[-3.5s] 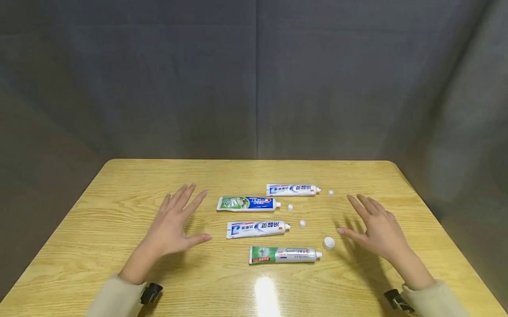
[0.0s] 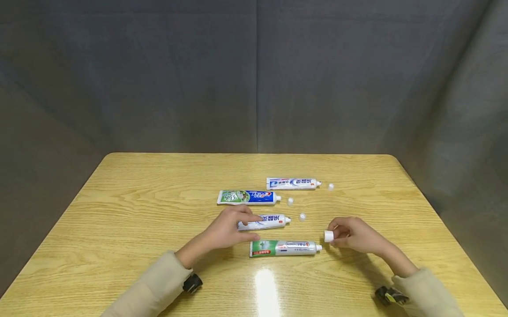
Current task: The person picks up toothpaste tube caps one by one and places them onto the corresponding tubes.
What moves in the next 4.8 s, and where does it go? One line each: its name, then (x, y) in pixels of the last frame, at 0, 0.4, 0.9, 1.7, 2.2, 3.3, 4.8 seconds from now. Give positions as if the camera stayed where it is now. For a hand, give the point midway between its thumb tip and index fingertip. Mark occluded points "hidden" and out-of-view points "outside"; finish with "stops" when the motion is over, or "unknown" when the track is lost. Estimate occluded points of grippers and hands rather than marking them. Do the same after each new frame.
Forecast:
large white toothpaste cap: (329, 236) (331, 238) (330, 240) (327, 247) (325, 247) stops
left hand: (262, 226) (266, 231) (270, 239) (268, 247) stops
right hand: (326, 234) (327, 236) (328, 239) (324, 245) (321, 245) (318, 244) (316, 246)

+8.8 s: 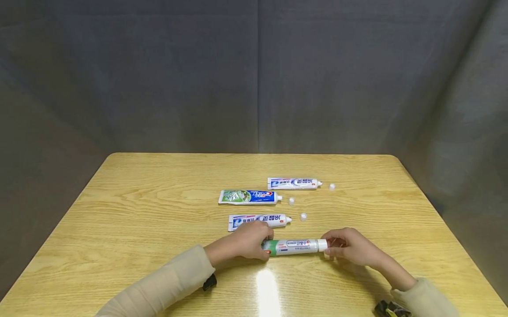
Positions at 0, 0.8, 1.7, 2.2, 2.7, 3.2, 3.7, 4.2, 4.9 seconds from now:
green and white toothpaste tube: (286, 247) (286, 238) (286, 231) (287, 229) stops
large white toothpaste cap: (322, 245) (325, 239) (327, 230) (330, 229) (329, 225) stops
left hand: (268, 245) (270, 236) (272, 230) (274, 228) (273, 225) stops
right hand: (319, 242) (323, 233) (323, 228) (326, 225) (326, 221) (325, 222) (326, 216) (326, 219) (326, 222)

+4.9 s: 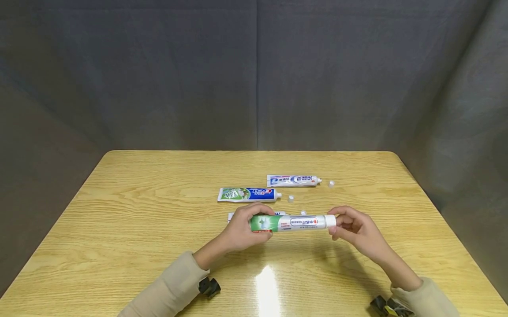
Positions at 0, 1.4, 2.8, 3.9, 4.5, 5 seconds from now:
green and white toothpaste tube: (287, 223) (287, 225) (287, 225) (287, 227) (288, 231) (288, 236)
large white toothpaste cap: (330, 220) (330, 223) (330, 224) (330, 224) (329, 227) (328, 233)
left hand: (273, 221) (273, 223) (274, 223) (275, 226) (271, 230) (268, 234)
right hand: (326, 219) (328, 216) (326, 216) (324, 223) (323, 225) (323, 230)

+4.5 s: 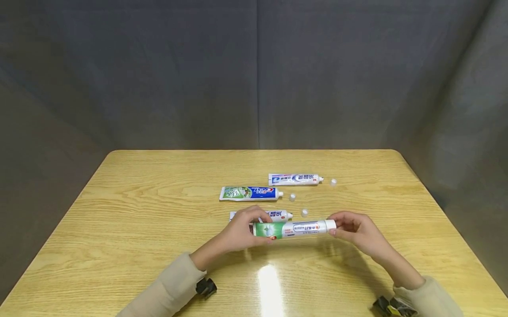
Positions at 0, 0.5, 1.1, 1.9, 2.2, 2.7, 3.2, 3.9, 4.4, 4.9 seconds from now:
green and white toothpaste tube: (290, 229) (290, 234) (290, 241) stops
large white toothpaste cap: (331, 225) (329, 232) (328, 238) (328, 242) stops
left hand: (273, 229) (270, 233) (269, 238) (268, 235) (265, 228) (261, 219) (258, 211) (258, 207) (262, 206) (262, 211)
right hand: (325, 223) (324, 228) (324, 237) (323, 239) (324, 229) (314, 213) (305, 208) (300, 209) (303, 207) (303, 205)

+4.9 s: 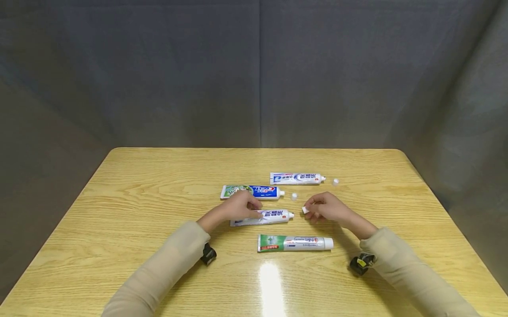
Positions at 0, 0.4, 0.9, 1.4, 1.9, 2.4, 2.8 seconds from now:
white toothpaste tube with blue lettering: (262, 217) (262, 217) (262, 218) (261, 218) (261, 212) (262, 207) (263, 206)

